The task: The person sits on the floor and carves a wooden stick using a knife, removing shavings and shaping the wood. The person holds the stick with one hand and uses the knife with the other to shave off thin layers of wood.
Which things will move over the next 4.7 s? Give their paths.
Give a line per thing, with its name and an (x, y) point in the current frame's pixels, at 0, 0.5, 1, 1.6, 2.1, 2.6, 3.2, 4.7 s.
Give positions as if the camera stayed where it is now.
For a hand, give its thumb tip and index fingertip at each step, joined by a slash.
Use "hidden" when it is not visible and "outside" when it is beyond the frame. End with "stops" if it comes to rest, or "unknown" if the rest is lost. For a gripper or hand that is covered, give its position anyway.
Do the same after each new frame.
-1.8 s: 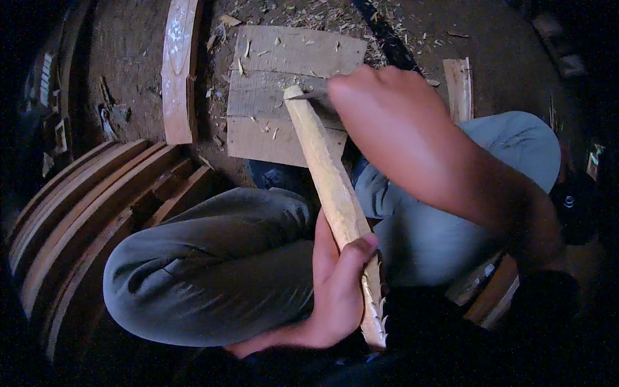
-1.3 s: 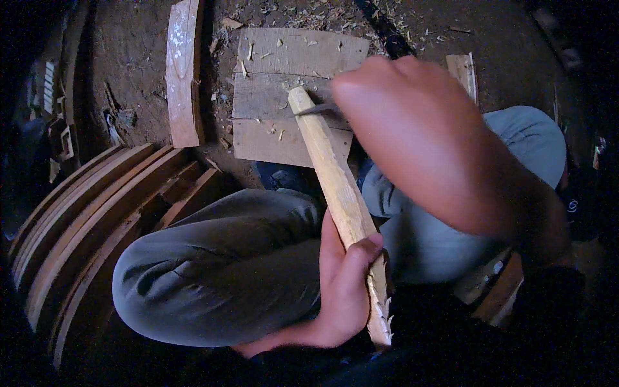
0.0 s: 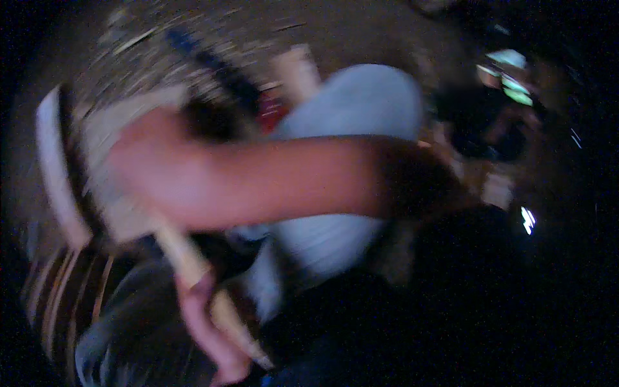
pale carved wooden stick: (196, 273) (170, 269) (171, 260) (196, 252) (197, 248) (194, 248) (190, 250) (189, 254)
curved knife with wooden handle: hidden hidden hidden (133, 148) (143, 163) (145, 177) (148, 187) (158, 179)
left hand: (192, 283)/(193, 262) (172, 268)/(168, 255) (184, 266)/(173, 256) (212, 278)/(201, 254) (231, 269)/(204, 239) (232, 267)/(198, 237) (224, 274)/(197, 234) (221, 277)/(199, 237)
right hand: (153, 175)/(149, 167) (171, 179)/(160, 179) (178, 184)/(170, 174) (157, 153)/(158, 144) (163, 145)/(170, 134) (174, 173)/(181, 164) (183, 189)/(186, 181) (217, 192)/(190, 166)

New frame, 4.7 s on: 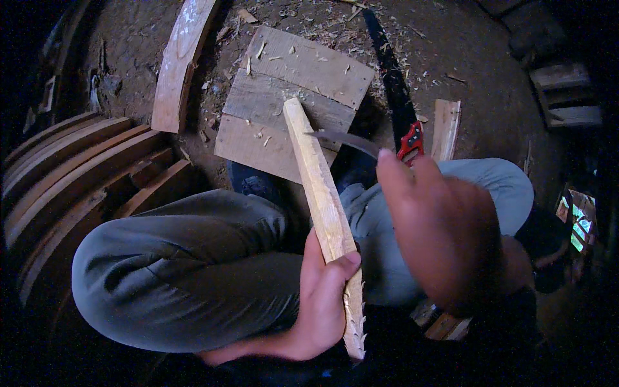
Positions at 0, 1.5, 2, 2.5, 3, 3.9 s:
curved knife with wooden handle: (360, 144) (344, 138) (343, 139) (333, 127) (335, 130) (342, 133)
left hand: (361, 264)/(342, 213) (355, 256)/(343, 209) (351, 254)/(340, 214) (350, 242)/(338, 205) (349, 256)/(341, 217) (365, 256)/(342, 214)
right hand: (410, 197)/(401, 161) (400, 185)/(390, 166) (391, 179)/(383, 163) (387, 176)/(379, 164) (372, 159)/(367, 148) (379, 158)/(379, 149)

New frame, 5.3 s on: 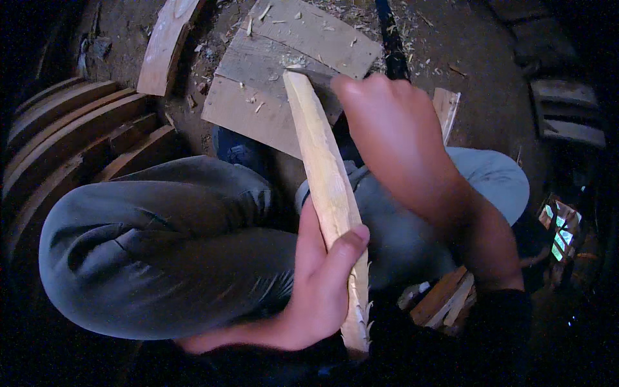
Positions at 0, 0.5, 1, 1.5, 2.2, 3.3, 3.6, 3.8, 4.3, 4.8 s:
curved knife with wooden handle: (321, 76) (323, 77) (341, 77) (336, 80) (341, 83) (338, 84) (352, 81) (345, 83) (326, 78) (356, 81)
left hand: (368, 231)/(348, 183) (358, 233)/(343, 193) (362, 233)/(348, 192) (354, 233)/(347, 194) (353, 229)/(349, 202) (340, 225)/(342, 211) (355, 230)/(350, 200) (346, 224)/(336, 191) (355, 234)/(347, 199) (355, 233)/(345, 193)
right hand: (363, 112)/(363, 112) (364, 101)/(361, 100) (380, 99)/(382, 97) (368, 108)/(368, 108) (371, 101)/(368, 99) (371, 101)/(366, 99) (383, 98)/(380, 96) (376, 100)/(373, 99) (367, 107)/(363, 110) (393, 95)/(387, 83)

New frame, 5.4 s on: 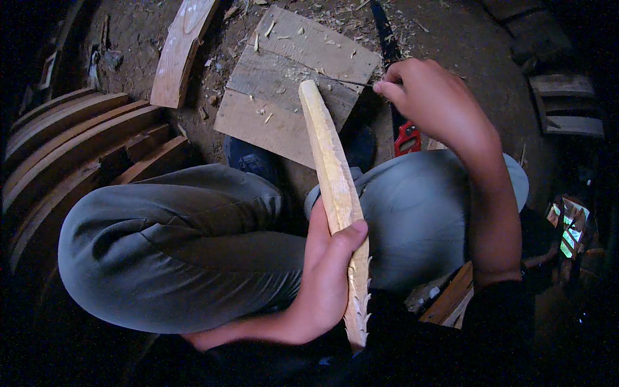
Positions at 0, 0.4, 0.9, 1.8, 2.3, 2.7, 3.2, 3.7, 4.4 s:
pale carved wooden stick: (343, 207) (341, 206) (342, 209) (337, 205) (338, 206) (336, 205) (336, 200) (341, 203) (307, 184)
curved knife with wooden handle: (360, 84) (346, 95) (336, 91) (342, 95) (338, 98) (335, 88) (367, 80) (349, 71) (328, 37)
left hand: (365, 223)/(355, 190) (354, 222)/(348, 194) (357, 222)/(353, 194) (350, 219)/(356, 206) (350, 213)/(364, 215) (347, 221)/(354, 215) (344, 223)/(350, 197) (365, 222)/(347, 186) (342, 204)/(320, 159)
right hand: (387, 88)/(399, 87) (376, 106)/(387, 104) (367, 116)/(368, 116) (375, 113)/(377, 114) (371, 127)/(371, 126) (366, 118)/(366, 118) (394, 98)/(402, 93) (387, 78)/(396, 77) (345, 53)/(350, 45)

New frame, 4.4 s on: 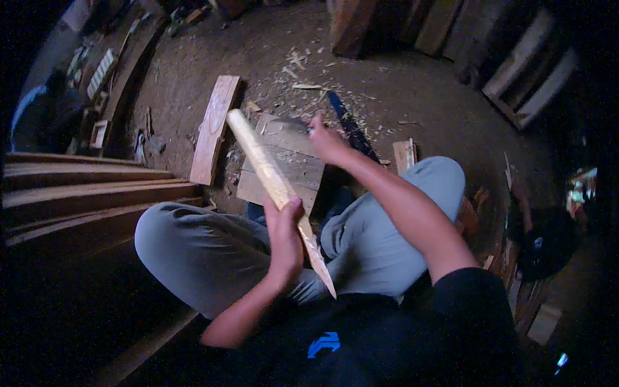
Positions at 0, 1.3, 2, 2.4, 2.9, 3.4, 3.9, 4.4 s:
pale carved wooden stick: (283, 195) (302, 37) (263, 50) (252, 68) (246, 84) (237, 85) (241, 87) (244, 85)
curved knife with wooden handle: (302, 128) (307, 144) (307, 144) (307, 144) (307, 144) (307, 144) (308, 140) outside
left hand: (299, 200)/(291, 186) (311, 54)/(306, 19) (271, 48)/(265, 33) (257, 61)/(254, 47) (254, 74)/(250, 66) (242, 71)/(238, 68) (245, 74)/(238, 61) (247, 77)/(242, 71)
right hand: (315, 136)/(319, 129) outside (244, 31)/(247, 4) (238, 56)/(233, 33) (247, 66)/(241, 45) (321, 152)/(329, 135) (327, 150)/(330, 145) outside/(327, 5)

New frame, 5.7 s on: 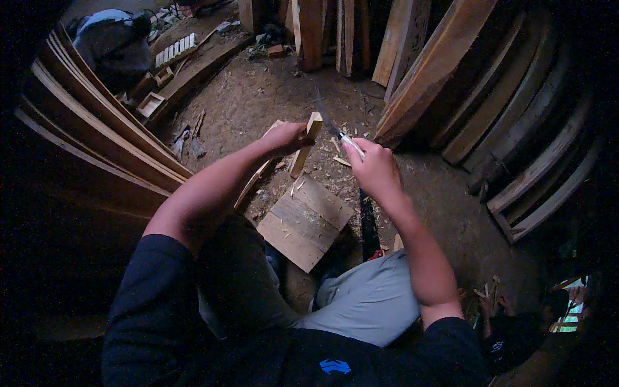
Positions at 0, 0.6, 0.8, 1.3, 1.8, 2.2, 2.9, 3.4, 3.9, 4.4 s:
pale carved wooden stick: (305, 147) (303, 146) (303, 145) (304, 145) (300, 129) (309, 105) (307, 129) (304, 133) (305, 136) (310, 140)
curved knife with wooden handle: (339, 134) (345, 120) (344, 129) (356, 106) (375, 108) (378, 111) (363, 121) (365, 123) (358, 134) (352, 145)
left hand: (308, 142)/(308, 134) (306, 140)/(305, 133) (306, 140)/(305, 133) (305, 143)/(305, 134) (295, 119)/(296, 113) (292, 88)/(296, 80) (302, 111)/(304, 104) (299, 102)/(298, 99) (302, 113)/(300, 106) (310, 112)/(308, 103)
right hand: (348, 145)/(351, 143) (353, 134)/(357, 132) (347, 143)/(351, 140) (363, 124)/(362, 124) (376, 121)/(374, 123) (380, 121)/(382, 125) (368, 130)/(372, 134) (369, 130)/(371, 135) (363, 139)/(367, 142) (359, 151)/(364, 151)

